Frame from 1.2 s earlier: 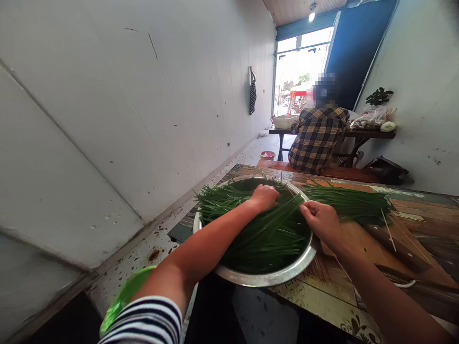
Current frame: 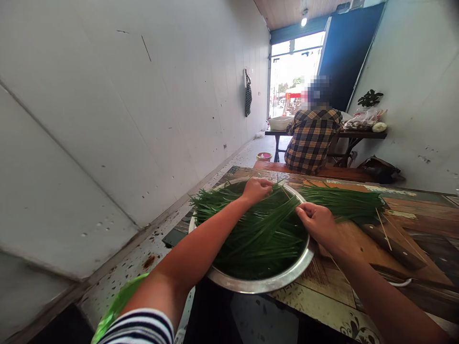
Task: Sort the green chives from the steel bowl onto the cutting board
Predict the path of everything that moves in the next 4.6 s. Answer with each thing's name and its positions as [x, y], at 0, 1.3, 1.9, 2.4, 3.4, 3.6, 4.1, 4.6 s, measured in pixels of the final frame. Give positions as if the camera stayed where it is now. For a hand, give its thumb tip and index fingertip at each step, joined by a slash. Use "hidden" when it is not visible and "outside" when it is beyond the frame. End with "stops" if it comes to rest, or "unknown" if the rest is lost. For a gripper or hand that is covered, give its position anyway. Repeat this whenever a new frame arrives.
left hand: [271, 188]/[274, 187] [277, 187]/[277, 186] [286, 198]/[286, 196] [277, 198]/[275, 198] [274, 185]/[276, 187] stops

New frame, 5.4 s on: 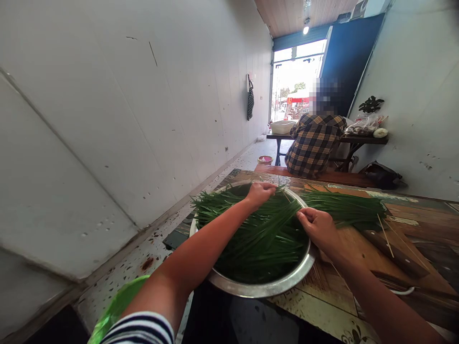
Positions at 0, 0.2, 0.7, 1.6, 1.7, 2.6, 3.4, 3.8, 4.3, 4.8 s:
bunch of green chives: [278, 221] [278, 221] [279, 222] [278, 221] [278, 221] [278, 221] [298, 201] [279, 225] [277, 226] [269, 220]
left hand: [275, 189]/[278, 188] [275, 189]/[278, 188] [275, 190]/[279, 188] [274, 186]/[276, 186] [274, 186]/[276, 187] [277, 191]/[277, 188] [292, 221]/[293, 220] [255, 186]/[248, 187] [264, 205]/[266, 202] [256, 206]/[257, 204]
right hand: [298, 213]/[296, 220] [298, 213]/[295, 220] [298, 213]/[295, 220] [297, 212]/[294, 218] [297, 213]/[294, 217] [297, 214]/[294, 219] [330, 197]/[326, 196] [300, 211]/[298, 216] [296, 213]/[296, 218] [285, 205]/[284, 211]

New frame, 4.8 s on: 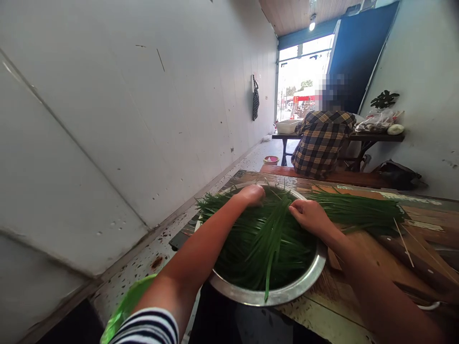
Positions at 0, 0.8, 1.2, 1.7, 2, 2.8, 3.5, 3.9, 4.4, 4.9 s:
left hand: [261, 208]/[262, 206] [266, 193]/[268, 193] [261, 190]/[264, 189] [277, 200]/[277, 199] [274, 194]/[275, 195] [274, 189]/[275, 190] [283, 202]/[285, 201] [274, 206]/[274, 204] [272, 193]/[275, 192] [273, 192]/[276, 191]

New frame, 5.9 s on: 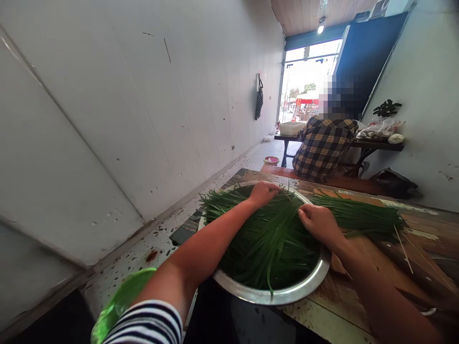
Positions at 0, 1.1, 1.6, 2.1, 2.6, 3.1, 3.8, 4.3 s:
left hand: [277, 192]/[281, 190] [275, 198]/[276, 201] [278, 191]/[279, 192] [276, 191]/[278, 192] [277, 191]/[279, 192] [277, 190]/[279, 192] [285, 199]/[289, 200] [282, 193]/[283, 193]

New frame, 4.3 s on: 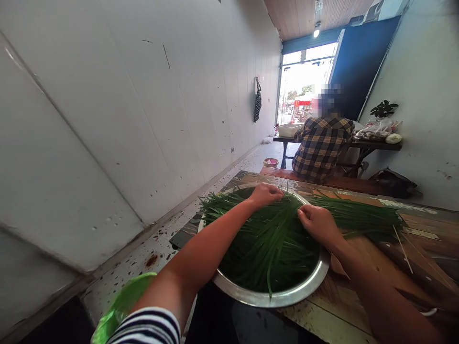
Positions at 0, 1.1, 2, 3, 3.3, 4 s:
left hand: [281, 195]/[282, 195] [275, 183]/[278, 190] [277, 192]/[279, 192] [275, 192]/[278, 191] [275, 192]/[279, 192] [288, 195]/[293, 195]

